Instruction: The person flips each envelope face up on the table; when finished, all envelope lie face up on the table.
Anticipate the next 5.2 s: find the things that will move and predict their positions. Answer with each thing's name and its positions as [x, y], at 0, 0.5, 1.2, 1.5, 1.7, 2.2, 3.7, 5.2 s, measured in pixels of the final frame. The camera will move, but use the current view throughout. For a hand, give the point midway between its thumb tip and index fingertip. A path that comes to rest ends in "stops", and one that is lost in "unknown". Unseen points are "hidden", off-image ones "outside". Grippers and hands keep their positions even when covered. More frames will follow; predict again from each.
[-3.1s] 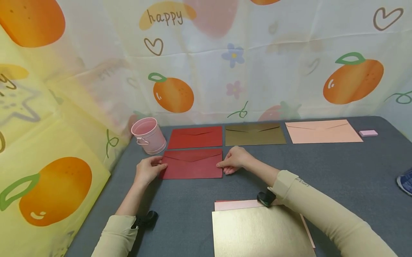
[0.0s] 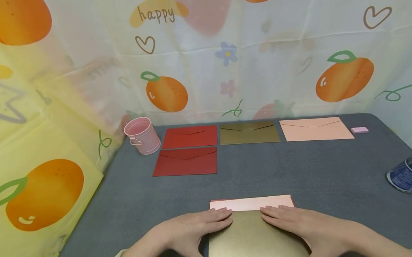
gold envelope: [256, 236] [258, 220] [246, 204] [255, 221] [256, 225] [261, 173] [254, 159] [253, 158]
left hand: [219, 241] [215, 224] [211, 174] [234, 176] [239, 175] [231, 185] [215, 156] [225, 162]
right hand: [272, 239] [278, 222] [271, 204] [256, 210] [246, 209] [269, 161] [278, 151] [277, 151]

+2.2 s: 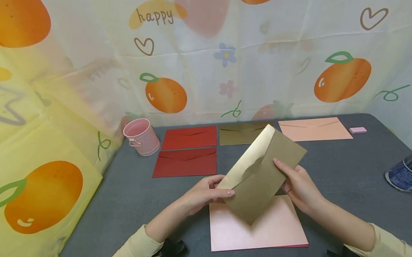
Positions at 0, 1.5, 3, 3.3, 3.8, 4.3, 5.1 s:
gold envelope: [260, 173] [252, 160] stops
pale pink envelope: [257, 228] [257, 228] [257, 228] [257, 228] [257, 228] [255, 222] [254, 220]
left hand: [230, 186] [215, 156] [224, 163] [221, 162] [234, 199] [232, 227] [230, 223]
right hand: [268, 161] [277, 152] [276, 152] [276, 151] [265, 170] [260, 221] [260, 219]

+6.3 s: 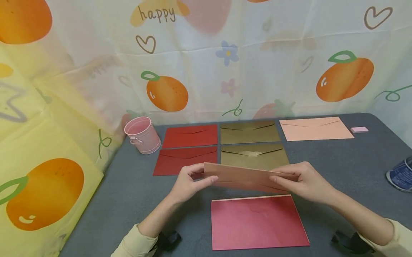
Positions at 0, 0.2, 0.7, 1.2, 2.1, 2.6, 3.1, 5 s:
pale pink envelope: [247, 178] [249, 168] [243, 192] [243, 216] [270, 170] [291, 156] [317, 152] [329, 154]
left hand: [213, 172] [209, 163] [213, 160] [235, 177] [233, 176] [249, 159] [274, 152] [295, 156]
right hand: [265, 178] [267, 170] [256, 185] [256, 177] [298, 152] unknown

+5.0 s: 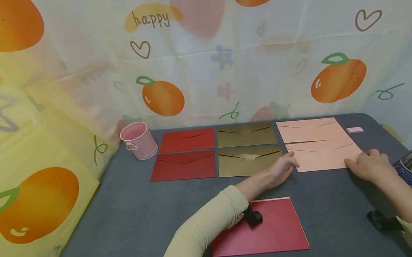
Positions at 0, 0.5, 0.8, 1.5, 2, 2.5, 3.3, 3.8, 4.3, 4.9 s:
red envelope: [261, 228] [261, 228] [261, 228] [261, 228] [255, 229] [254, 224] [248, 200] [245, 194] [238, 225] [233, 216]
left hand: [292, 157] [290, 157] [284, 158] [256, 201] [235, 236] [231, 231] [216, 190] [209, 177] [227, 184] [219, 199]

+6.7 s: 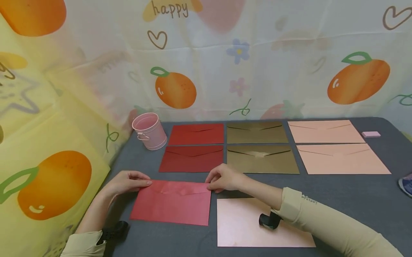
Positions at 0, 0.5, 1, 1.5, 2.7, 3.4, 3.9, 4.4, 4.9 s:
red envelope: [173, 202] [181, 196] stops
pale pink envelope: [259, 223] [259, 223] [259, 223] [259, 223] [263, 223] [261, 210] [269, 192] [256, 225] [266, 194]
left hand: [148, 181] [153, 177] [153, 178] [153, 175] [228, 227] [234, 212] [232, 178] [250, 191] [235, 206]
right hand: [203, 186] [209, 180] [209, 180] [215, 177] [270, 225] [265, 212] [273, 195] [257, 187] [287, 169]

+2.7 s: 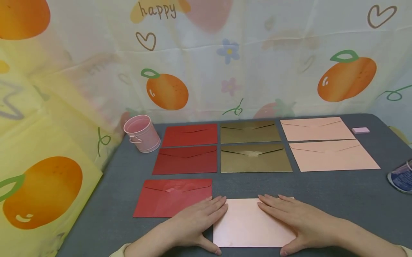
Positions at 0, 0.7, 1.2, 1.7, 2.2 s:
pale pink envelope: [256, 222] [253, 210] [260, 192] [248, 225] [259, 193]
left hand: [221, 227] [226, 213] [224, 179] [242, 191] [229, 206]
right hand: [264, 225] [258, 211] [265, 195] [249, 187] [279, 167]

